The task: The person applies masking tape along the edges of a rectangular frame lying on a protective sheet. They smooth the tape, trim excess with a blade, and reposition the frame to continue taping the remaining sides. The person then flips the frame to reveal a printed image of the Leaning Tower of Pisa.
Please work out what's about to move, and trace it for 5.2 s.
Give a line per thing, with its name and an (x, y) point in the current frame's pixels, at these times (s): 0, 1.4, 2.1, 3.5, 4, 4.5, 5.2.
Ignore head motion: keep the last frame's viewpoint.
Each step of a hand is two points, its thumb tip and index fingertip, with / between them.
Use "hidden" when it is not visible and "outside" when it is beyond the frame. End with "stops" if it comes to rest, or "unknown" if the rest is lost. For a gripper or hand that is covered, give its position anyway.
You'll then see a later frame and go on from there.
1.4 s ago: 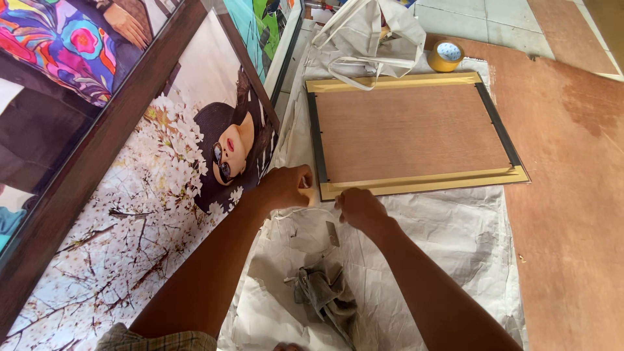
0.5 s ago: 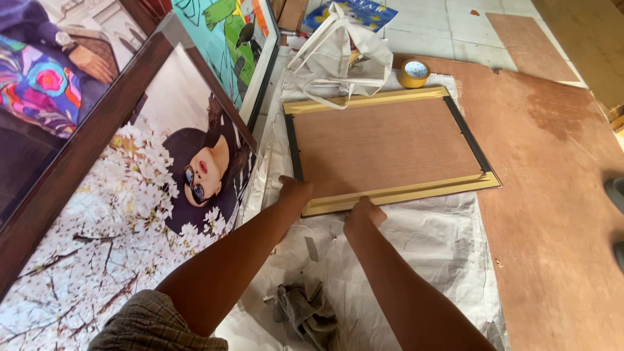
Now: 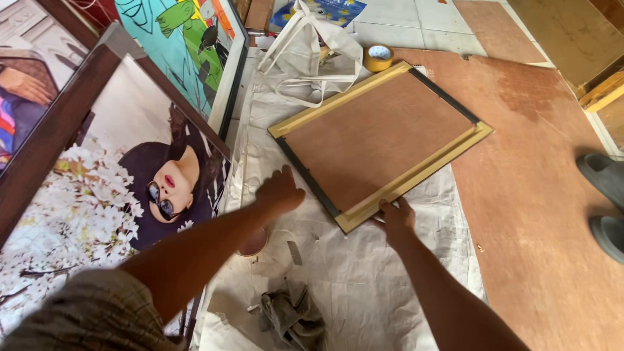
rectangular picture frame with plywood backing: (378, 142) (366, 127) (347, 142) (354, 137) stops
tan tape roll with red-printed core: (253, 242) (253, 242) (253, 242) (300, 202) (323, 206) (287, 221) (282, 223)
left hand: (300, 191)/(288, 177) (313, 162)/(300, 155) (285, 184)/(284, 180) (297, 226)/(304, 209) (322, 226)/(324, 203) (313, 212)/(290, 205) (311, 215)/(289, 212)
right hand: (381, 201)/(389, 195) (416, 164)/(435, 151) (412, 164)/(421, 169) (310, 207)/(316, 200) (352, 201)/(355, 190) (418, 200)/(423, 198) (421, 202)/(425, 203)

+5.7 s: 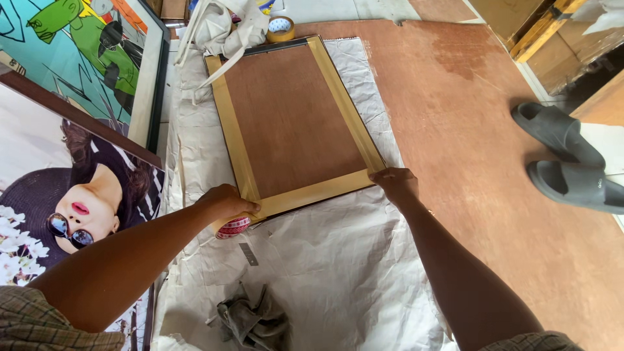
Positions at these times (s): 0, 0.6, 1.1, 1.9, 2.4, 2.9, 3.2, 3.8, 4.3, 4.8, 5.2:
crumpled grey rag: (253, 320) (253, 320) (253, 320) (253, 320) (253, 320) (253, 320) (253, 320) (311, 207) (315, 201) (307, 202) (297, 208)
left hand: (264, 212)/(239, 210) (263, 212)/(240, 211) (261, 211)/(239, 209) (264, 213)/(236, 206) (264, 212)/(237, 203) (268, 210)/(236, 205) (242, 193)/(227, 198) (252, 213)/(242, 206) (246, 214)/(251, 189) (241, 213)/(247, 188) (240, 217)/(248, 188)
right hand: (368, 176)/(374, 177) (369, 177)/(375, 177) (367, 178)/(374, 177) (372, 180)/(388, 166) (373, 178)/(387, 166) (300, 197)/(299, 191) (218, 304)/(231, 286) (307, 203)/(304, 198) (313, 211)/(305, 202) (300, 211)/(298, 202) (295, 217)/(290, 205)

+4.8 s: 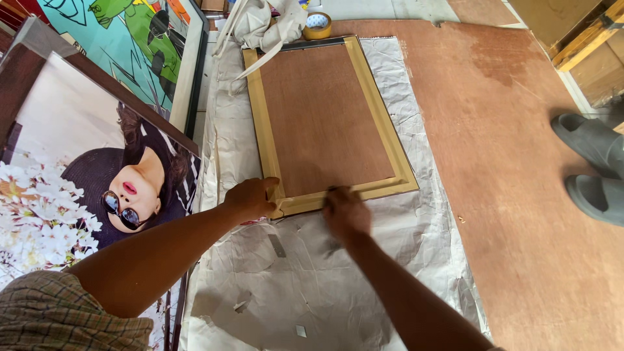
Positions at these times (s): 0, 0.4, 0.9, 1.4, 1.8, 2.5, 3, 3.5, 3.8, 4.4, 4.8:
tan tape roll with red-printed core: (255, 218) (260, 213) (266, 206) (272, 199) (270, 202) hidden hidden hidden hidden hidden hidden
crumpled grey rag: (334, 200) (326, 204) (395, 193) (291, 209) (283, 208) (387, 195) (286, 206) (282, 204) (277, 172) (363, 202) (398, 198)
left hand: (273, 205)/(279, 181) (271, 209)/(280, 182) (270, 210)/(280, 181) (268, 209)/(278, 182) (268, 207)/(278, 183) (267, 206)/(270, 180) (270, 208)/(270, 181) (269, 211)/(267, 184) stops
right hand: (328, 208)/(327, 199) (324, 214)/(319, 201) (388, 201)/(386, 185) (290, 226)/(283, 207) (285, 228)/(275, 206) (383, 206)/(378, 189) (286, 223)/(279, 206) (283, 216)/(275, 205) (276, 183)/(268, 169) (363, 218)/(360, 203) (389, 206)/(391, 187)

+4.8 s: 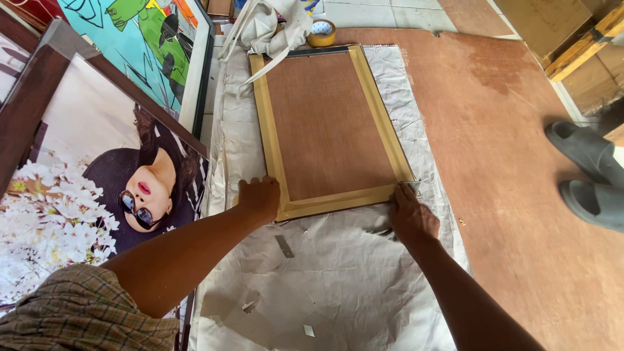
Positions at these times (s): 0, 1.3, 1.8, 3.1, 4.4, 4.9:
crumpled grey rag: (403, 198) (406, 205) (406, 205) (412, 207) (426, 43) outside
small metal blade: (284, 246) (290, 204) (289, 205) hidden hidden hidden
left hand: (271, 207)/(271, 183) (273, 215)/(277, 208) (273, 223)/(275, 211) (306, 212)/(308, 194) (383, 26)/(381, 15) outside
right hand: (394, 205)/(395, 188) (291, 209)/(296, 213) (292, 210)/(293, 211) (376, 203)/(376, 200) (438, 13)/(430, 29) outside

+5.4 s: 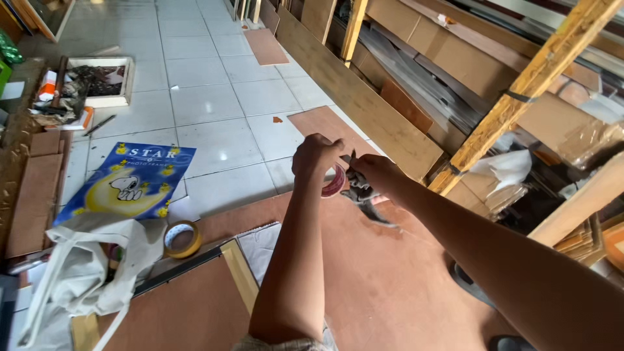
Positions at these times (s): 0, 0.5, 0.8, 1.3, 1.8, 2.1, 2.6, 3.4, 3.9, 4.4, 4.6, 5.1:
rectangular picture frame with plywood backing: (185, 322) (185, 322) (185, 322) (185, 322) outside outside outside outside outside stops
tan tape roll with red-printed core: (331, 180) (304, 183) (193, 246) outside outside outside outside outside outside outside outside outside
crumpled grey rag: (361, 187) (316, 179) (210, 221) outside outside outside outside outside outside outside stops
small metal blade: hidden hidden hidden outside (132, 304) outside outside outside hidden hidden hidden hidden
left hand: (343, 143)/(335, 149) (320, 158)/(305, 170) (217, 217)/(203, 223) outside outside outside outside outside outside outside outside outside
right hand: (353, 163)/(353, 170) (315, 160)/(315, 167) (208, 196)/(211, 207) outside (140, 299)/(147, 294) outside outside outside outside outside outside outside

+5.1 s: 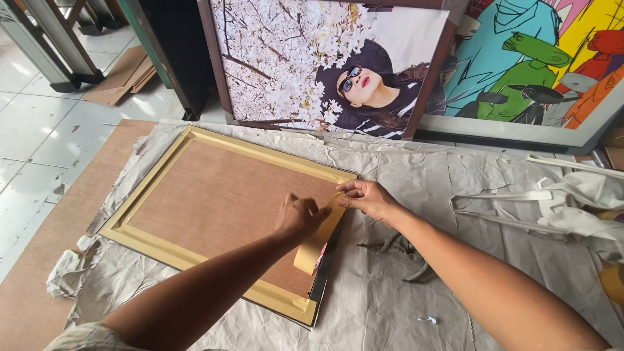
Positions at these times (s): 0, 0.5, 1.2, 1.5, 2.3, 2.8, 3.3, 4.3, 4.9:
tan tape roll with red-printed core: (310, 257) (311, 249) (311, 245) (307, 250) (305, 252) (305, 253) (307, 250) (326, 245) (327, 249)
left hand: (329, 209)/(318, 214) (340, 189)/(335, 195) (337, 193)/(341, 194) (341, 196)/(340, 199) (337, 199)/(336, 200) (336, 203)/(334, 201) (345, 214)/(312, 200) (332, 226)/(331, 217) (335, 228)/(337, 230)
right hand: (337, 202)/(340, 189) (337, 208)/(336, 189) (343, 210)/(340, 187) (340, 212)/(337, 188) (337, 213)/(335, 188) (336, 214)/(333, 189) (336, 202)/(340, 193) (354, 180)/(358, 161) (349, 183)/(351, 182)

